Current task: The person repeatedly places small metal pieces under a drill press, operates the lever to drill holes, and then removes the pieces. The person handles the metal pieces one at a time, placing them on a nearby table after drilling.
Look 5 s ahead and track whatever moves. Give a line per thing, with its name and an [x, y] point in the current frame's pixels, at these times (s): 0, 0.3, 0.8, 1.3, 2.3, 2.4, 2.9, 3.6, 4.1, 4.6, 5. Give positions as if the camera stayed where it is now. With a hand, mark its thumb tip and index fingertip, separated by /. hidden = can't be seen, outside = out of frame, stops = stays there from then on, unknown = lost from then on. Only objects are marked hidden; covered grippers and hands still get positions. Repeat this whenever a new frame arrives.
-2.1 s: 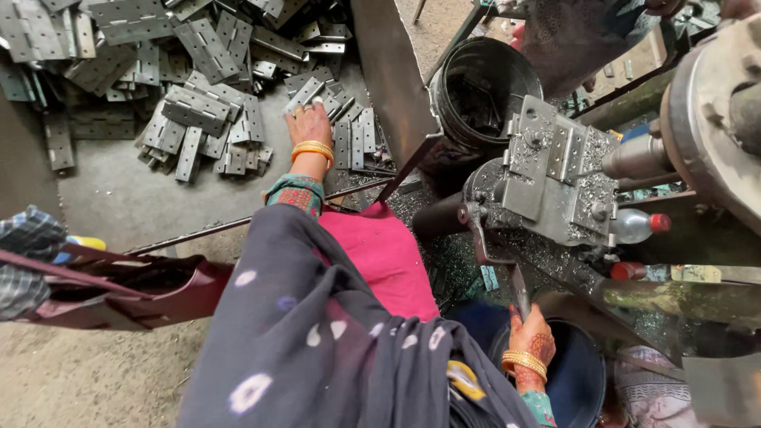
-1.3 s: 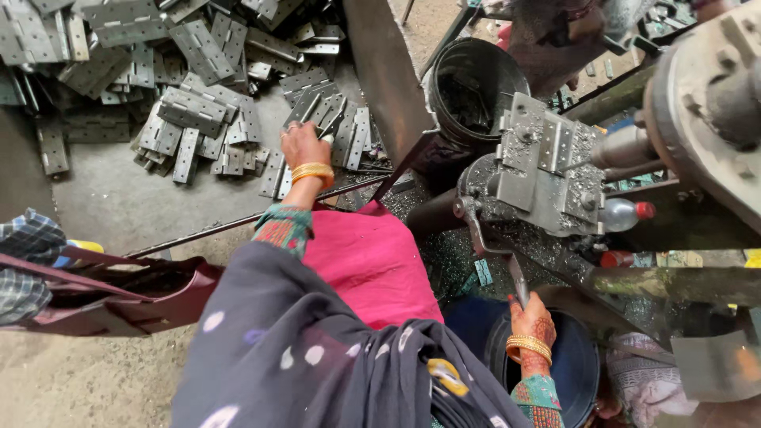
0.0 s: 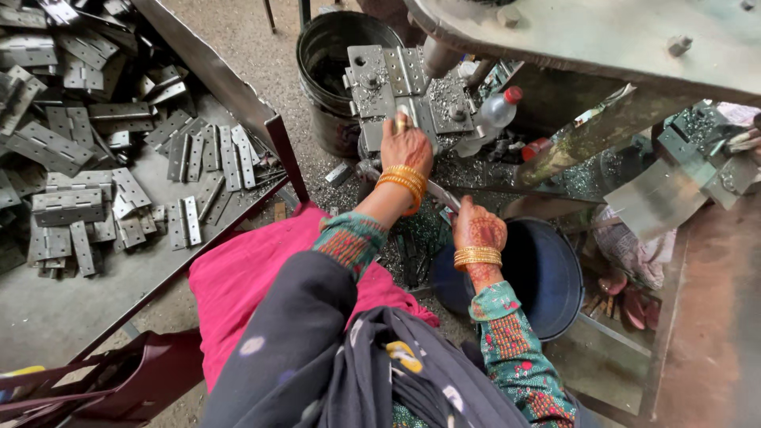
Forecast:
metal drill press lever: [438, 193] [432, 213] [432, 211] [433, 203] [436, 201] [438, 202] [438, 197] [430, 214] [447, 197] [441, 191] [439, 192]
steel hinge: [405, 71] [405, 71] [399, 54] [398, 43] hidden hidden hidden hidden hidden hidden hidden
steel hinge: [411, 117] [409, 107] [409, 98] [408, 88] [408, 75] [407, 86] [407, 77] [403, 72] [425, 151] [420, 119] [413, 122]
left hand: [420, 146]/[413, 153] [416, 129]/[410, 136] [412, 123]/[409, 111] [409, 129]/[407, 123] [409, 117]/[408, 105] [406, 122]/[396, 109] [407, 107]/[402, 97] [403, 102]/[399, 89] [411, 174]/[417, 153] [426, 142]/[421, 136] [420, 141]/[415, 131]
right hand: [452, 216]/[466, 211] [438, 234]/[451, 231] [438, 224]/[453, 223] [431, 225]/[449, 225] [437, 223]/[454, 221] [443, 222]/[459, 220] [444, 223]/[459, 222] [435, 231]/[448, 226] [451, 219]/[468, 203] [451, 209]/[466, 202] [453, 207]/[466, 205]

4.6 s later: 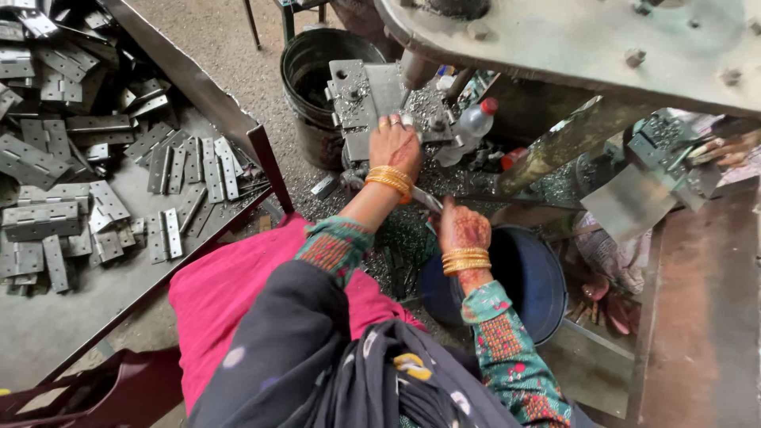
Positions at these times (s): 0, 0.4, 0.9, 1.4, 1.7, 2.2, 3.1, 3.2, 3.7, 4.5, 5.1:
metal drill press lever: [426, 199] [424, 200] [420, 223] [418, 211] [422, 211] [422, 221] [421, 215] [420, 213] [408, 206] [412, 198] [419, 222]
steel hinge: [404, 128] [397, 132] [396, 121] [391, 98] [393, 114] [387, 97] [392, 74] [386, 80] [374, 98] [374, 98] [385, 82]
steel hinge: [220, 169] [220, 169] [220, 169] [220, 169] [220, 169] [220, 169] [220, 169] [220, 169] [204, 177] [380, 142] [393, 125]
left hand: [410, 151]/[406, 145] [405, 150]/[399, 140] [401, 147]/[393, 134] [395, 131]/[391, 127] [394, 141]/[391, 135] [390, 118]/[384, 98] [397, 108]/[391, 96] [385, 113]/[382, 104] [217, 189]/[207, 188] [390, 161]/[387, 152] [395, 148]/[389, 138]
right hand: [436, 215]/[451, 209] [438, 214]/[451, 211] [420, 244]/[434, 246] [419, 233]/[436, 236] [427, 236]/[445, 236] [428, 238]/[440, 238] [415, 238]/[433, 241] [419, 239]/[436, 241] [422, 222]/[445, 222] [423, 220]/[440, 212] [416, 242]/[431, 242]

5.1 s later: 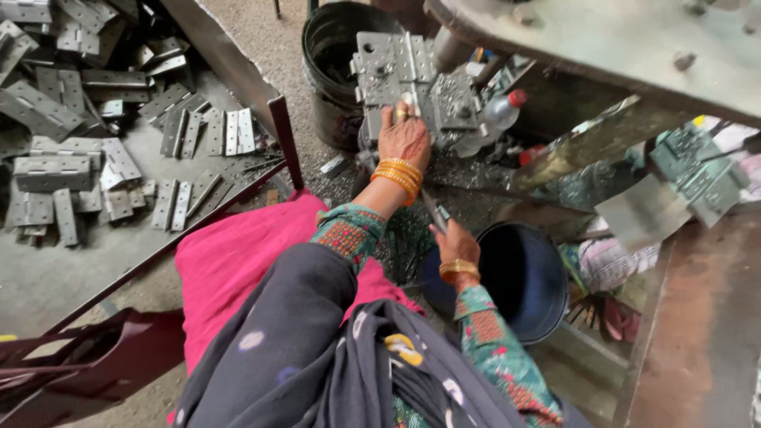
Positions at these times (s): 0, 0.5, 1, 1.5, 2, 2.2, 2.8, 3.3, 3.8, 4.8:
metal drill press lever: [432, 208] [429, 207] [424, 215] [430, 198] [428, 198] [426, 199] [439, 192] [434, 192] [436, 192] [460, 208]
steel hinge: [411, 59] [406, 60] [400, 66] [397, 44] hidden hidden hidden hidden hidden hidden
steel hinge: [417, 105] [413, 104] [408, 111] [406, 89] [406, 72] [408, 57] [422, 139] [417, 123] [422, 120] [456, 177]
left hand: [416, 130]/[409, 119] [412, 144]/[407, 141] [413, 136]/[405, 140] [403, 119]/[399, 107] [408, 98]/[402, 85] [408, 91]/[403, 79] [416, 160]/[419, 147] [420, 150]/[409, 124] [414, 140]/[413, 117] [444, 182]/[440, 167]
right hand: [428, 229]/[442, 230] [426, 226]/[443, 228] [427, 227]/[441, 229] [434, 225]/[449, 225] [437, 221]/[451, 222] [425, 220]/[440, 223] [448, 216]/[465, 204] [444, 215]/[460, 209] [446, 217]/[461, 210] [450, 208]/[470, 178]

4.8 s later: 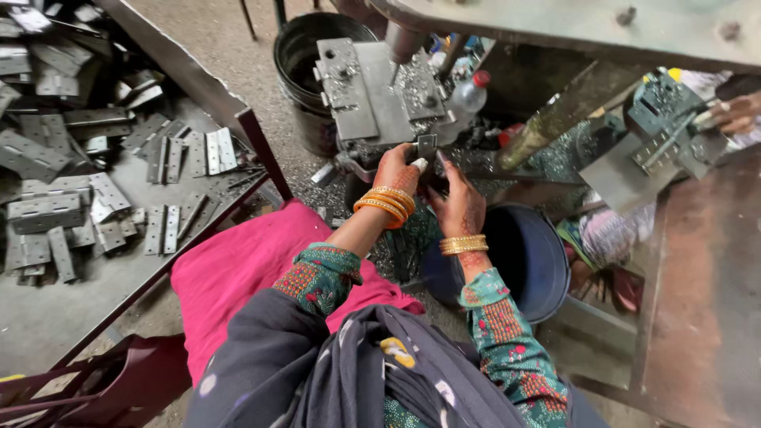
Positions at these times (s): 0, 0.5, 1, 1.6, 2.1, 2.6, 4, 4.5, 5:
steel hinge: [426, 155] [429, 167] [423, 164] [414, 159] [392, 158] [390, 157] [398, 166] [388, 111] [389, 108]
left hand: [420, 163]/[416, 149] [421, 161]/[421, 153] [423, 170]/[423, 159] [416, 169]/[421, 156] [402, 163]/[401, 163] [378, 156]/[367, 148] [388, 163]/[386, 156] [397, 135]/[391, 125] [394, 125]/[384, 116]
right hand: [428, 187]/[443, 155] [444, 176]/[440, 164] [431, 184]/[429, 166] [425, 185]/[423, 161] [405, 185]/[402, 159] [397, 170]/[403, 144] [422, 177]/[429, 150] [434, 198]/[443, 188] [430, 201]/[441, 192]

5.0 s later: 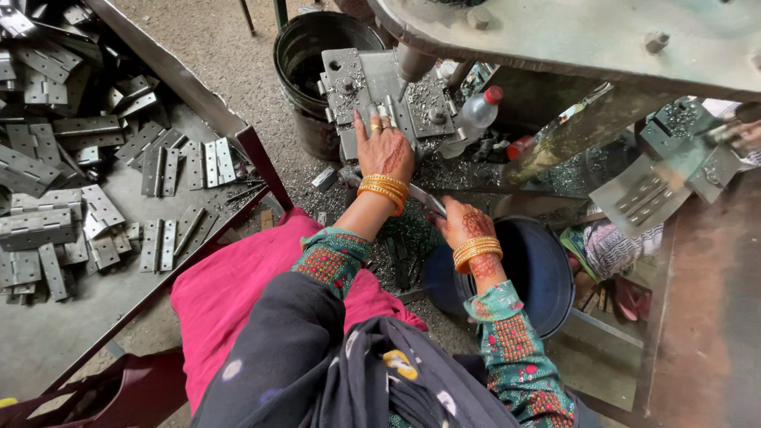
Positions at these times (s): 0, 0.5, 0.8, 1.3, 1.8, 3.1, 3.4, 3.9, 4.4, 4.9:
metal drill press lever: [424, 197] [425, 196] [415, 210] [420, 211] [421, 202] [391, 179] [392, 172] [394, 183] [418, 192] [424, 193]
steel hinge: [394, 121] [391, 95] [383, 95] [387, 103] [382, 90] [380, 74] stops
steel hinge: [197, 165] [197, 165] [197, 165] [197, 165] [197, 165] [197, 165] [201, 158] [189, 209] [313, 161] [390, 130]
steel hinge: [219, 162] [219, 162] [219, 162] [219, 162] [219, 162] [219, 162] [214, 146] [204, 189] stops
left hand: [398, 140]/[388, 128] [393, 129]/[389, 117] [393, 134]/[389, 126] [388, 135]/[384, 131] [384, 128]/[381, 119] [223, 176]/[201, 168] [225, 150]/[217, 147] [199, 210]/[189, 208] [316, 172]/[308, 157] [396, 162]/[396, 171]
right hand: [435, 217]/[447, 208] [437, 220]/[449, 218] [417, 223]/[434, 223] [427, 229]/[434, 229] [425, 222]/[440, 222] [430, 167]/[449, 168] [433, 170]/[453, 172] [427, 176]/[446, 177] [440, 188]/[458, 190] [430, 204]/[449, 199]

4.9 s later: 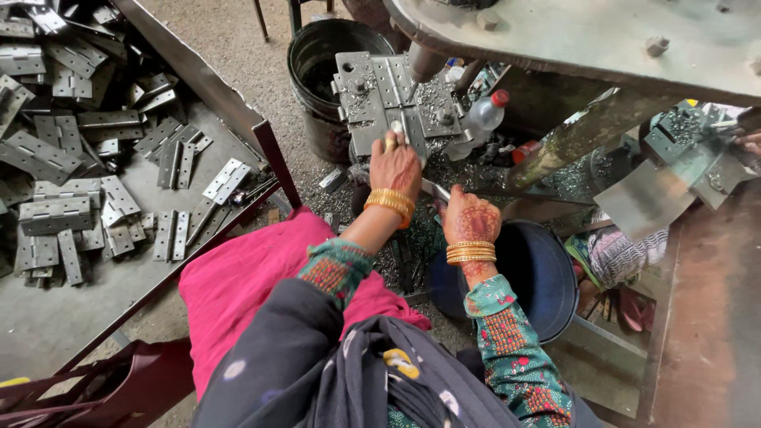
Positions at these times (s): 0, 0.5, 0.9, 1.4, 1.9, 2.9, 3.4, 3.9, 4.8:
metal drill press lever: [434, 190] [430, 213] [422, 220] [426, 218] [425, 214] [430, 208] [432, 199] [433, 205] [431, 196]
steel hinge: [394, 82] [397, 70] [388, 70] [391, 57] hidden hidden hidden hidden hidden
steel hinge: [403, 131] [404, 113] [398, 114] [401, 101] [395, 101] [396, 88] [395, 80] [398, 94] [408, 136]
left hand: [407, 163]/[406, 171] [412, 142]/[406, 144] [406, 148]/[397, 146] [400, 134]/[396, 125] [397, 132]/[393, 120] [398, 120]/[393, 106] [396, 114]/[395, 106] [396, 128]/[392, 121] [406, 158]/[399, 147]
right hand: [439, 203]/[457, 200] [434, 234]/[450, 233] [425, 235]/[438, 234] [420, 236]/[437, 238] [429, 233]/[444, 235] [437, 231]/[453, 233] [440, 221]/[452, 222] [440, 225]/[457, 219] [441, 217]/[455, 213]

